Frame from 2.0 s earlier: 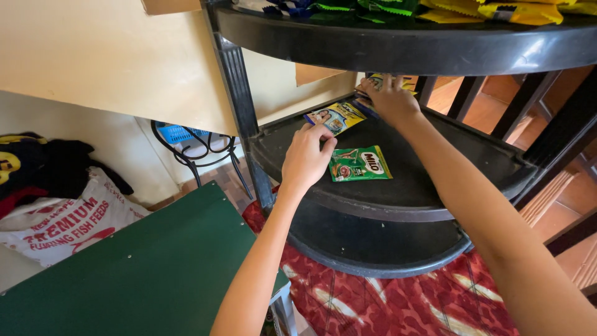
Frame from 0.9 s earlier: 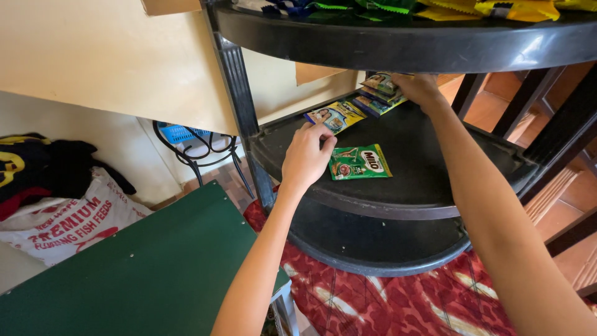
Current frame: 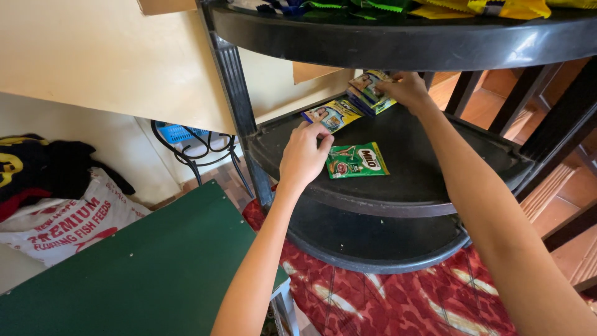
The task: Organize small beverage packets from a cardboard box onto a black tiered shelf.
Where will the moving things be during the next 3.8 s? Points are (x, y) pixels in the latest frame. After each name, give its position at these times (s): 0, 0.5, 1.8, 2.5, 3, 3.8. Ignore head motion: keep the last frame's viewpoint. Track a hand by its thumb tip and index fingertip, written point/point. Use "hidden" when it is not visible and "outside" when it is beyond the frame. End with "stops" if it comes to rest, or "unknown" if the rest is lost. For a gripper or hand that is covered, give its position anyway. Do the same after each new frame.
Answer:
yellow and blue drink packet: (332, 115) (336, 114) (389, 86) (388, 82) (388, 85) (390, 88)
stack of yellow and blue packets: (371, 89) (377, 89) (396, 95) stops
left hand: (331, 138)/(328, 139) (332, 136)/(328, 132) (384, 60)/(380, 51) (392, 73)/(379, 64) (388, 115)/(359, 70) (392, 112)/(373, 70)
right hand: (378, 85)/(391, 81) (383, 83)/(393, 72) (407, 60)/(405, 60) (405, 56)/(401, 59) (393, 74)/(394, 68) (392, 75)/(394, 64)

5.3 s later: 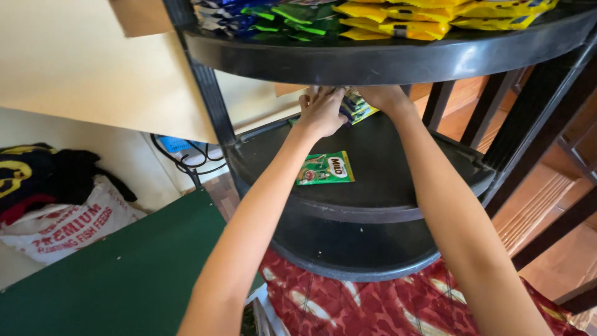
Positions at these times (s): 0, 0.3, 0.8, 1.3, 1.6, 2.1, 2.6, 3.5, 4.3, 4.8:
stack of yellow and blue packets: (358, 108) (371, 109) (371, 109) (371, 109) (371, 109) (371, 109) (371, 109) (371, 109) hidden hidden
green Milo packet: (325, 168) (325, 168) (318, 174) (322, 113) (325, 126) (329, 121) (329, 123) (320, 150) hidden hidden
left hand: (345, 122)/(344, 88) (327, 150)/(325, 133) (303, 177)/(310, 157) (309, 109)/(308, 108) (312, 124)/(308, 122) (321, 122)/(313, 122) (325, 128)/(314, 121) (305, 199)/(300, 198) outside outside
right hand: (354, 78)/(352, 69) (329, 112)/(333, 95) (331, 174)/(331, 164) (345, 122)/(340, 115) (347, 146)/(334, 133) (346, 143)/(340, 130) (343, 145)/(343, 134) (307, 218)/(315, 210) outside outside

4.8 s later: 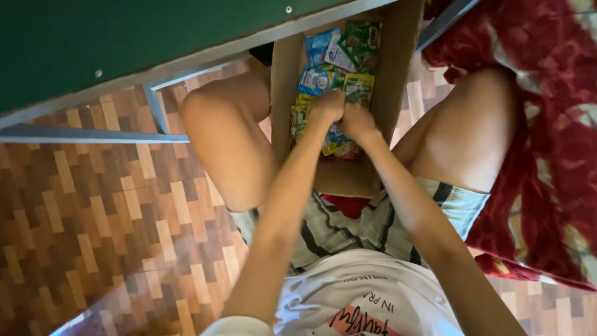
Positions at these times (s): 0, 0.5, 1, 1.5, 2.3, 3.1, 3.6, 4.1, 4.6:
green Milo packet: (358, 90) (348, 84) (357, 70) (393, 58) (366, 73) (363, 75) (363, 79) (376, 73) (371, 66)
left hand: (337, 107)/(336, 102) (330, 108)/(329, 94) (357, 65)/(343, 48) (375, 49)/(365, 45) (374, 62)/(367, 54) (369, 59)/(358, 50) (371, 62)/(364, 50) (373, 73)/(368, 66) (370, 62)/(364, 64)
right hand: (339, 122)/(342, 118) (325, 137)/(335, 116) (342, 98)/(363, 72) (383, 63)/(387, 45) (361, 82)/(361, 68) (355, 90)/(357, 72) (370, 77)/(366, 72) (381, 68)/(377, 59) (375, 77)/(371, 67)

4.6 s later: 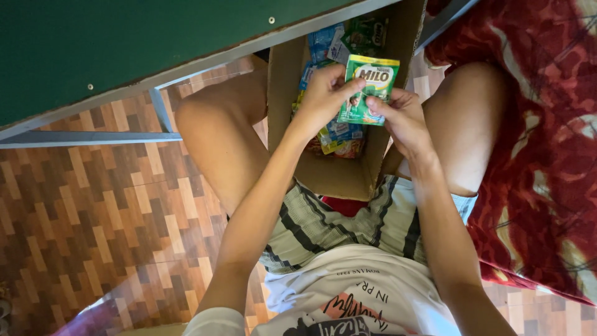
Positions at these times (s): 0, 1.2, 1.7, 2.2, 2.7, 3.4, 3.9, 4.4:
green Milo packet: (368, 90) (371, 84) (381, 94) (365, 97) (365, 112) (581, 109) hidden hidden
left hand: (365, 87)/(360, 87) (368, 92)/(366, 92) (368, 106)/(367, 100) (358, 93)/(352, 90) (358, 100)/(351, 95) (482, 111)/(502, 26) unknown
right hand: (371, 101)/(367, 90) (380, 94)/(371, 89) (399, 83)/(390, 81) (382, 92)/(384, 82) (381, 94)/(376, 91) (582, 121)/outside unknown

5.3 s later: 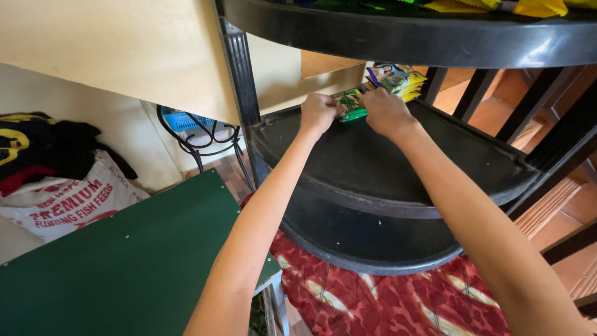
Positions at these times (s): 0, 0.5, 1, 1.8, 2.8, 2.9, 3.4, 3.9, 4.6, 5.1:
left hand: (340, 107)/(335, 105) (343, 109)/(339, 106) (352, 106)/(352, 103) (282, 283)/(280, 275) (250, 328)/(252, 325) (247, 323)/(245, 315) (251, 317)/(248, 308) outside/(260, 335) outside outside
right hand: (371, 112)/(366, 106) (369, 116)/(365, 110) (366, 107)/(364, 101) (290, 288)/(290, 280) outside/(260, 331) (261, 334)/(256, 320) (250, 311)/(245, 290) outside/(253, 315) outside outside

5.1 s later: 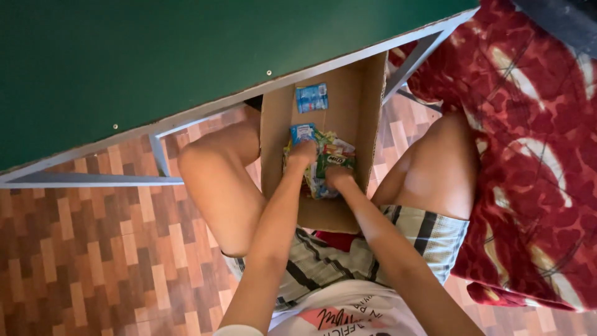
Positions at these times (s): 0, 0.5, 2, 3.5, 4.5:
green Milo packet: (336, 162) (331, 181) hidden (342, 160) (341, 169)
open cardboard box: (319, 145) (316, 163) (315, 170) (312, 159) (312, 159)
light blue packet: (312, 97) (305, 115) hidden hidden hidden
left hand: (310, 155)/(310, 152) (311, 137)/(309, 131) (259, 143)/(252, 135) (340, 156)/(327, 151) (332, 158)/(321, 144)
right hand: (330, 179)/(331, 176) (323, 213)/(329, 204) (362, 177)/(357, 156) (356, 153)/(350, 147) (349, 152)/(339, 153)

